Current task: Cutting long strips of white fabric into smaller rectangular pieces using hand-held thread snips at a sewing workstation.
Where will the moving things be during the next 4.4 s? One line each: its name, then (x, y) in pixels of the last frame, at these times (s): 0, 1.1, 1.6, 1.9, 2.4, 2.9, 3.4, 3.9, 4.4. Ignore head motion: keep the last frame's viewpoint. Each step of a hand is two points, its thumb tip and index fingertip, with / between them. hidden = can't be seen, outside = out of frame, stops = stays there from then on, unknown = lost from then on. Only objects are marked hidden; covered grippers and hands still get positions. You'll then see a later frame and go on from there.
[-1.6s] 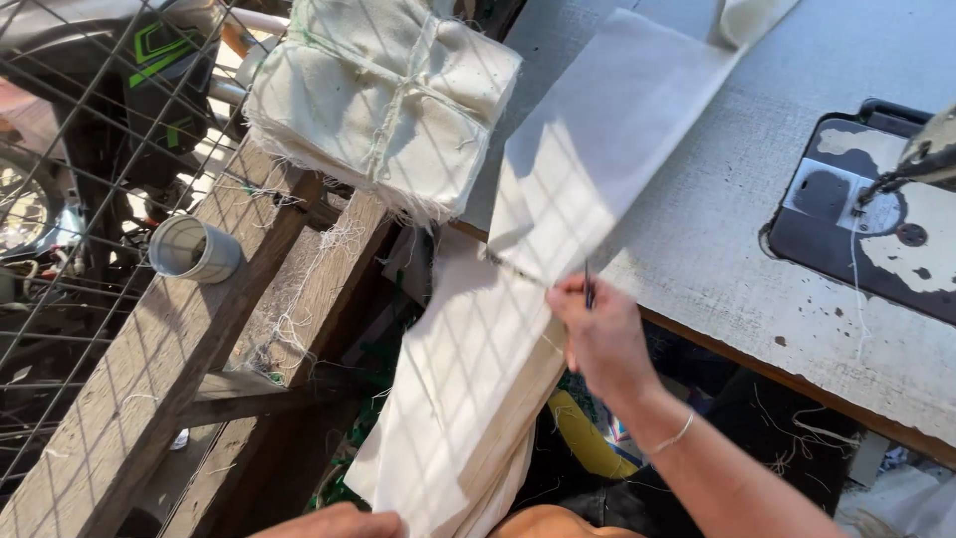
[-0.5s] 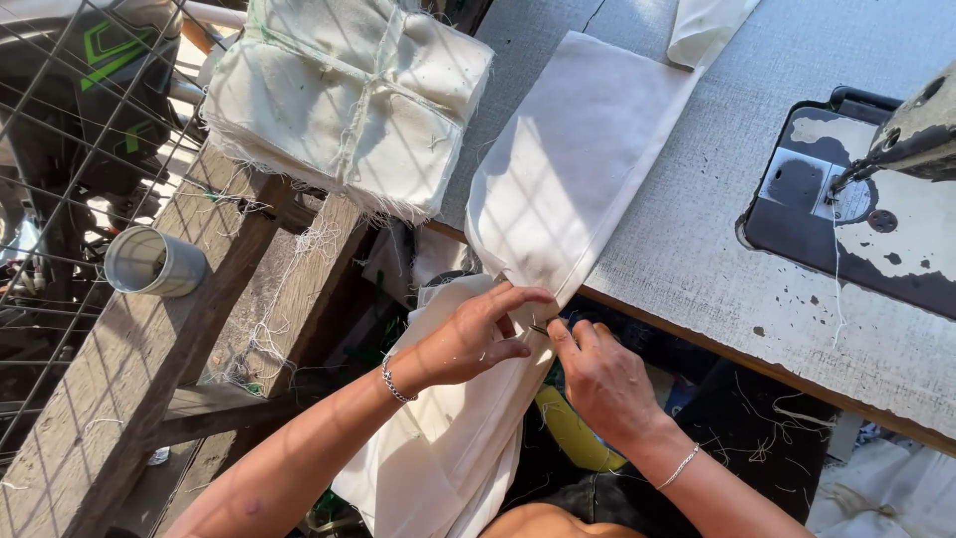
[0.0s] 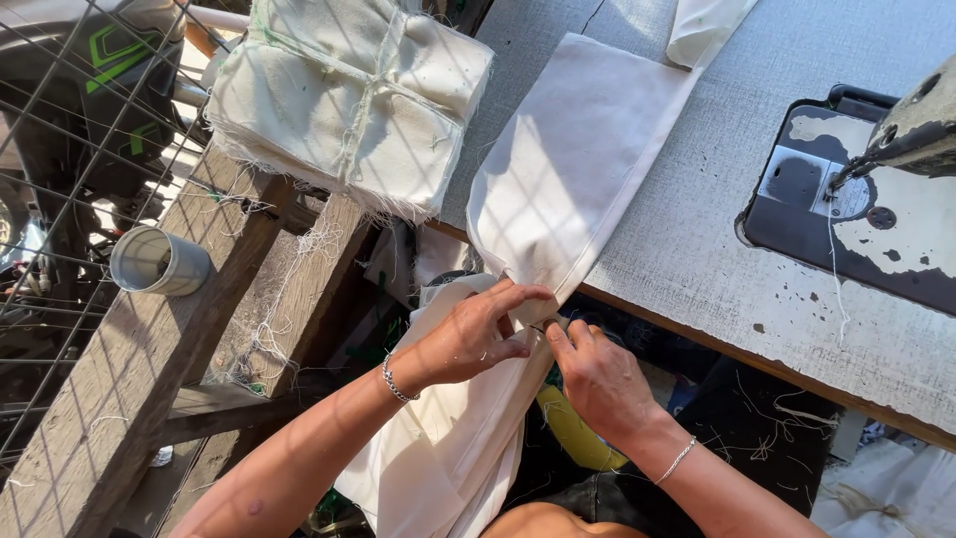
black thread snips: (544, 330) (540, 333) (556, 329) (556, 338) (556, 355) (557, 375) (544, 377) (589, 348) (565, 325)
long white fabric strip: (575, 164) (575, 168) (560, 176) (513, 181) (590, 241) (582, 173) (569, 170) (581, 156) (575, 165)
left hand: (526, 348)/(549, 301) (531, 346)/(552, 291) (534, 357)/(551, 287) (524, 340)/(532, 269) (446, 424)/(451, 326) (423, 502)/(421, 472) (552, 333)/(552, 309) (554, 330)/(579, 295) (554, 348)/(577, 292)

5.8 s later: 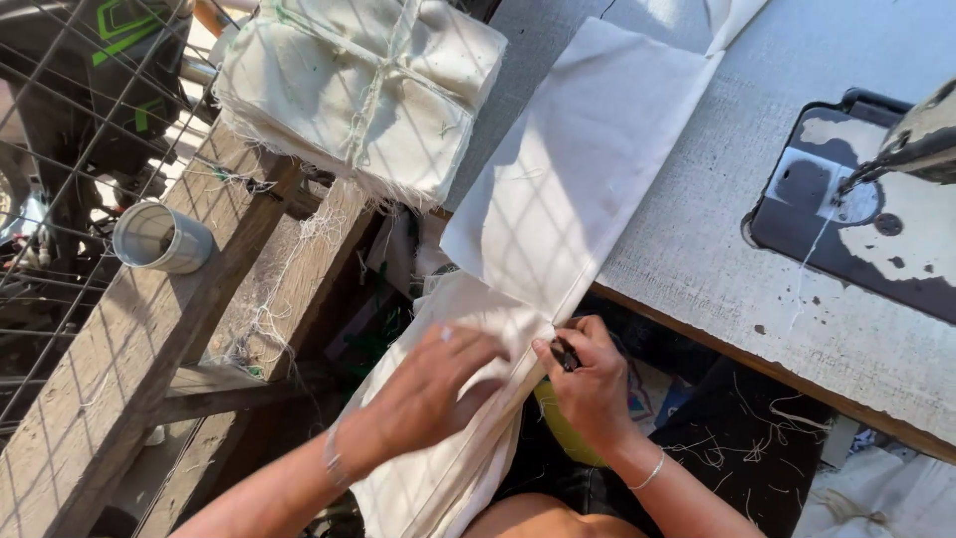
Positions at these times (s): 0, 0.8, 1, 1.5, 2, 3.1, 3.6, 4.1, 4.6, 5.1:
black thread snips: (563, 353) (568, 331) (562, 328) (558, 330) (621, 306) (570, 368) (563, 338) (561, 332) (618, 286) (566, 325)
long white fabric strip: (575, 172) (583, 169) (586, 168) (587, 168) (603, 161) (630, 170) (635, 167) (631, 166) (573, 199) (575, 240)
left hand: (504, 382)/(506, 366) (548, 341)/(562, 302) (549, 341)/(566, 300) (546, 349)/(568, 293) (568, 309)/(582, 290) (561, 339)/(557, 320) (542, 348)/(572, 331) (546, 365)/(577, 322) (431, 335)/(448, 336) (516, 427)/(499, 328)
right hand: (535, 345)/(547, 343) (578, 342)/(580, 321) (581, 349)/(575, 323) (565, 342)/(566, 311) (612, 304)/(614, 278) (538, 363)/(564, 387) (588, 349)/(576, 332) (580, 348)/(574, 330) (597, 277)/(560, 278) (524, 330)/(532, 285)

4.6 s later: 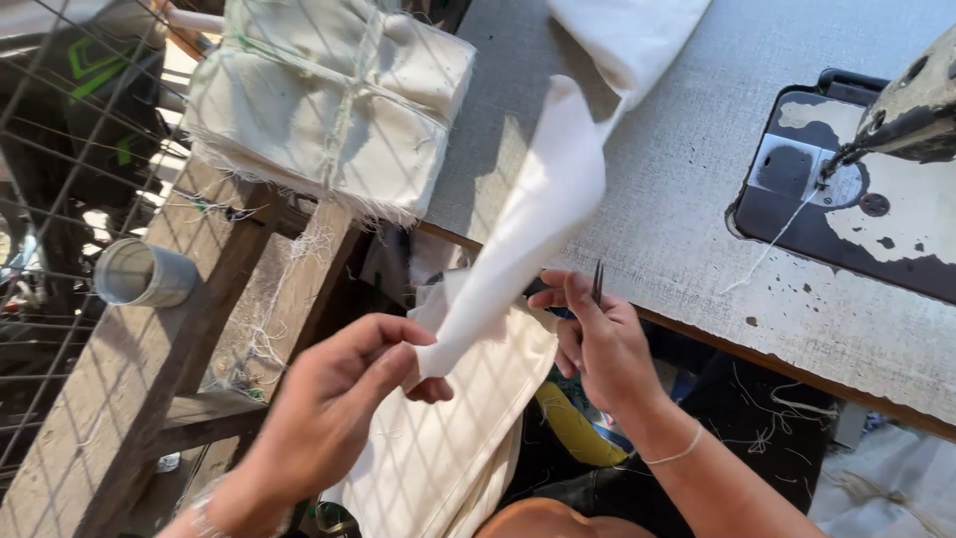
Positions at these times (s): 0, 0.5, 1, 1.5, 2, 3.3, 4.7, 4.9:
black thread snips: (597, 284) (547, 327) (601, 303) (568, 359) (567, 360) (565, 351) (612, 348) (577, 334)
long white fabric strip: (541, 202) (548, 240) (508, 281) (560, 186) (568, 183) (569, 173) (582, 148) (563, 168)
left hand: (407, 348)/(427, 348) (501, 434)/(483, 334) (456, 445)/(454, 465) (356, 525)/(376, 495) (451, 345)/(432, 311) (543, 355)/(560, 319) outside outside
right hand: (575, 277)/(541, 279) (502, 336)/(513, 288) (559, 303)/(560, 306) (540, 355)/(559, 386) (543, 362)/(574, 393) (577, 364)/(575, 345) (575, 337)/(574, 336) (576, 345)/(583, 320)

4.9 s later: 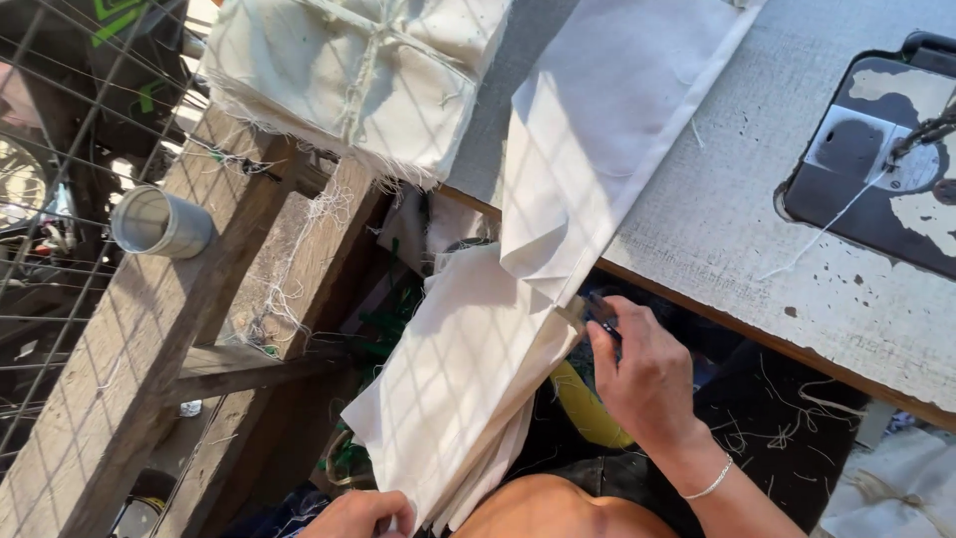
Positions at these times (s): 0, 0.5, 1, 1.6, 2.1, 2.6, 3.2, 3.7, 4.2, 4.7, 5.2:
black thread snips: (597, 314) (576, 311) (574, 303) (579, 302) (640, 333) (589, 318) (568, 323) (569, 322) (596, 328) (629, 335) (583, 343)
long white fabric strip: (597, 134) (602, 133) (622, 113) (616, 105) (545, 185) (604, 133) (605, 132) (605, 132) (599, 92) (627, 165) (620, 173)
left hand: (408, 535)/(401, 536) (450, 405)/(433, 412) (590, 260)/(603, 229) (595, 262)/(597, 243) (517, 344)/(479, 329) (444, 529)/(421, 521) (521, 439)/(519, 406) (534, 365)/(540, 361) (541, 223)/(588, 221) outside outside
right hand: (596, 325)/(606, 300) (602, 321)/(592, 305) (596, 328)/(588, 302) (604, 336)/(592, 315) (636, 347)/(642, 324) (602, 331)/(605, 322) (599, 340)/(582, 318) (597, 346)/(580, 319) (646, 362)/(652, 349) (632, 349)/(643, 332) (611, 351)/(605, 353)

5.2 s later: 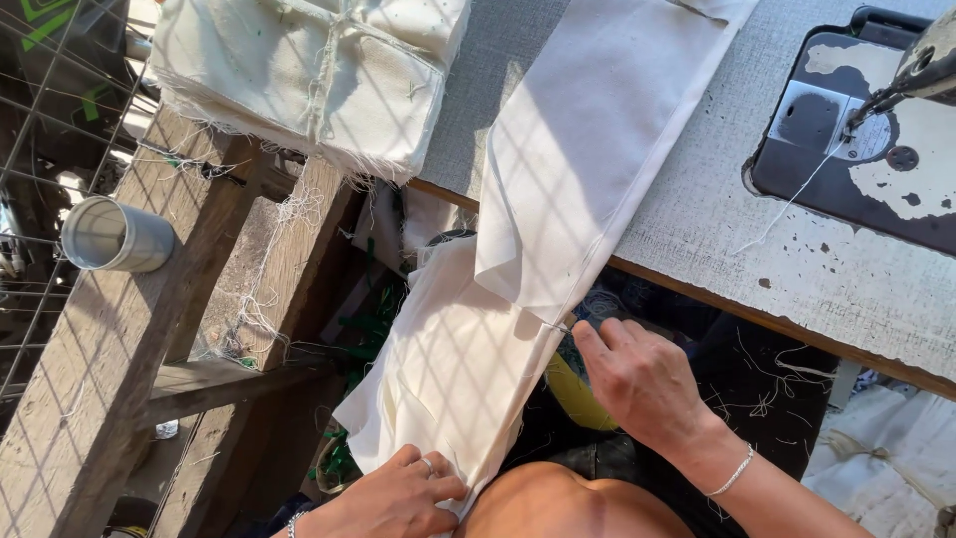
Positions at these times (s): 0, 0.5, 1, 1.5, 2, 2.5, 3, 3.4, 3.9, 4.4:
black thread snips: (565, 327) (565, 327) (619, 340) (575, 346) (559, 383) (551, 382) (621, 330) (516, 404) (614, 302) hidden
long white fabric strip: (590, 157) (598, 158) (598, 158) (598, 158) (598, 158) (598, 158) (598, 158) (598, 158) (601, 148) (515, 205)
left hand: outside/(442, 537) (456, 334)/(453, 318) (481, 333)/(463, 318) (473, 327)/(450, 320) (477, 325)/(446, 308) (444, 314)/(414, 319) (492, 362)/(485, 358) (414, 505)/(379, 499) (497, 358)/(493, 360) (448, 345)/(502, 340)
right hand: (592, 333)/(587, 335) (578, 341)/(571, 323) (592, 347)/(613, 333) (539, 351)/(608, 371) (535, 390)/(551, 365) (532, 388)/(546, 372) (592, 318)/(603, 305) (546, 404)/(504, 377) (578, 283)/(586, 286) (543, 373)/(544, 380)

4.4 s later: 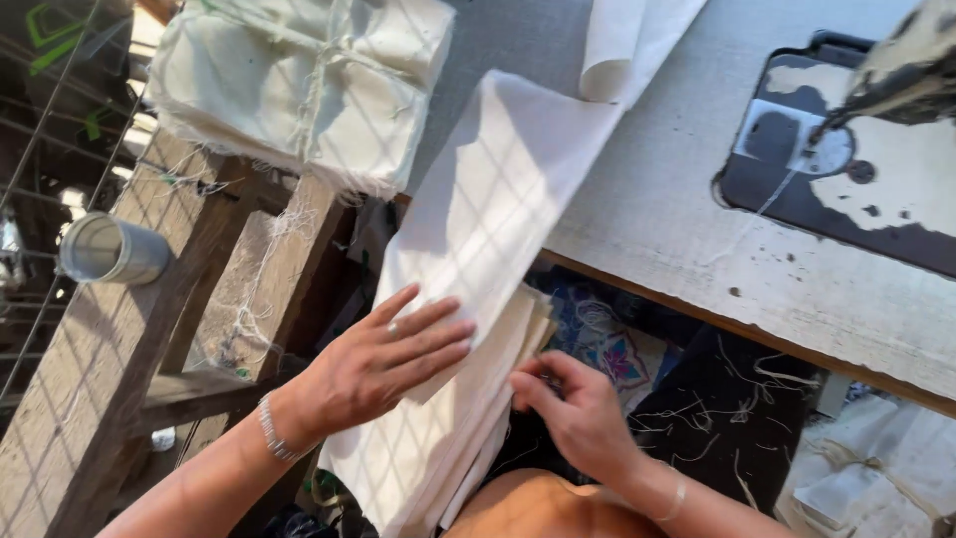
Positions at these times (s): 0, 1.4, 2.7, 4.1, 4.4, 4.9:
black thread snips: hidden (543, 294) (545, 320) (604, 332) (548, 328) (524, 310)
long white fabric strip: (485, 217) (568, 121) (518, 149) (552, 202) (633, 138) (638, 142)
left hand: (420, 352)/(471, 346) (527, 253)/(541, 239) (382, 518)/(385, 530) (390, 459)/(437, 440) (392, 534)/(419, 518) (433, 504)/(419, 485)
right hand: (514, 378)/(516, 385) (560, 305)/(559, 288) (554, 328)/(558, 315) (608, 344)/(616, 324) (555, 342)/(561, 324) (551, 323)/(535, 303)

